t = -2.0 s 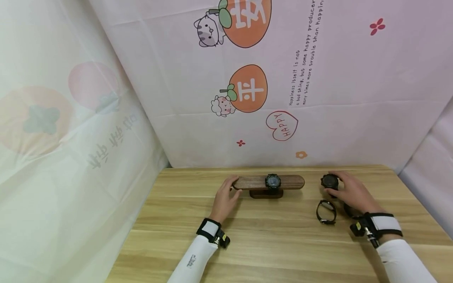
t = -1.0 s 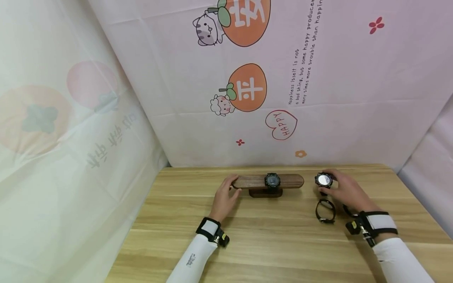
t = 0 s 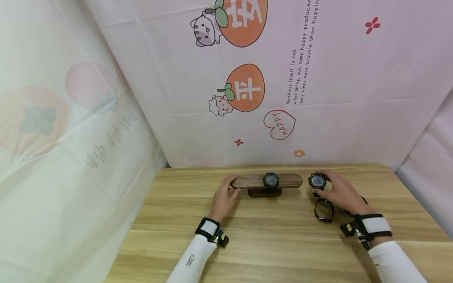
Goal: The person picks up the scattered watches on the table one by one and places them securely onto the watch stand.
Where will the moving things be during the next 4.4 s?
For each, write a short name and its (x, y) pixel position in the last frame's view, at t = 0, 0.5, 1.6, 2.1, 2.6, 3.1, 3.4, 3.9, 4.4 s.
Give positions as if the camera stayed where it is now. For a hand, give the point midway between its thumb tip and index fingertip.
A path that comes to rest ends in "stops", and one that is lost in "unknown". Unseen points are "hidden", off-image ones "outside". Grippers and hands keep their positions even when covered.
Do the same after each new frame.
chunky black digital watch: (318, 182) (315, 182) (308, 180) (304, 181) (302, 182) (301, 181) (299, 181) (297, 180) (295, 180)
right hand: (319, 181) (316, 181) (310, 179) (307, 180) (305, 180) (303, 179) (302, 179) (300, 179) (296, 179)

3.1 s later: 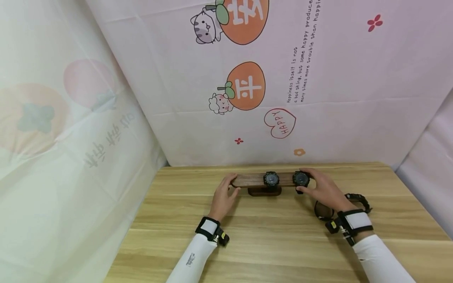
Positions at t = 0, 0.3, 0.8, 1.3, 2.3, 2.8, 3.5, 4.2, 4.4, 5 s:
chunky black digital watch: (301, 180) (300, 180) (297, 179) (295, 179) (291, 179) (289, 179) stops
right hand: (304, 178) (302, 178) (300, 178) (297, 178) (293, 178) (291, 178) (289, 178) (289, 178) (290, 178) (294, 179)

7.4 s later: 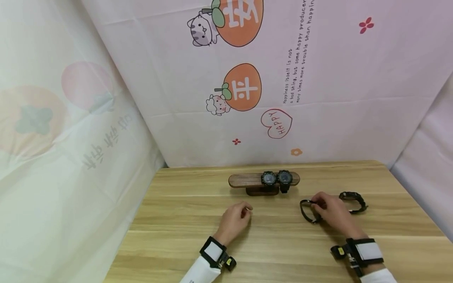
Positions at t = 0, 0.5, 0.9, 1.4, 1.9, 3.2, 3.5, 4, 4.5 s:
slim black round watch: (310, 211) (298, 214) (289, 215) (276, 217) (267, 216) (266, 205) stops
left hand: (256, 211) (260, 210) (263, 208) (265, 208) (264, 205) (266, 203) stops
right hand: (316, 204) (304, 207) (295, 207) (282, 207) (274, 206) (272, 200) stops

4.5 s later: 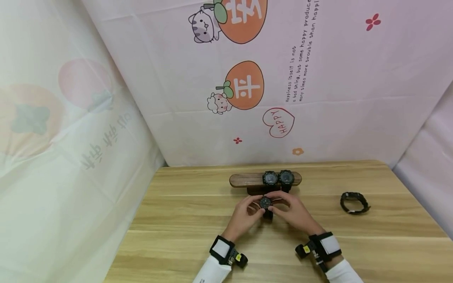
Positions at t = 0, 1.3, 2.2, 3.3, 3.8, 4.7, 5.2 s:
slim black round watch: (265, 204) (265, 205) (263, 206) (261, 206) (257, 204) (235, 192) (229, 188)
left hand: (269, 203) (270, 205) (267, 206) (265, 205) (260, 203) (239, 191) (234, 188)
right hand: (271, 203) (271, 205) (278, 198) (301, 178) stops

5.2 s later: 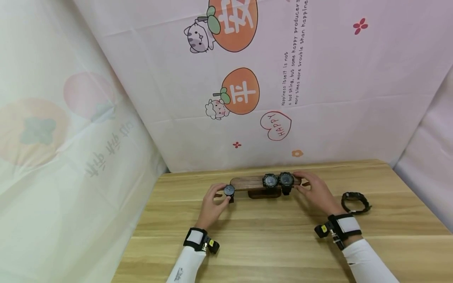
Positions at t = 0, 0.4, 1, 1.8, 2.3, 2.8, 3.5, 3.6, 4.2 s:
slim black round watch: (229, 191) (227, 189) (229, 186) (232, 183) (235, 183) (239, 183) (246, 183) (247, 183) (250, 182)
left hand: (234, 191) (231, 189) (233, 185) (237, 182) (239, 182) (243, 182) (250, 182) (250, 182) (254, 182)

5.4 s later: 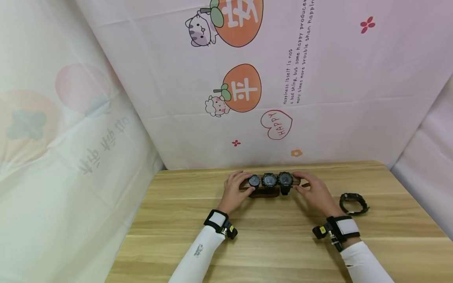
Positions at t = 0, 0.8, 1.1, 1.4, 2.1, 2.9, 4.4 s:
left hand: (258, 181) (259, 181) (259, 181) (257, 183) (248, 192) (248, 204) (252, 212)
right hand: (298, 180) (298, 180) (298, 180) (298, 180) (306, 182) (330, 187) (367, 201)

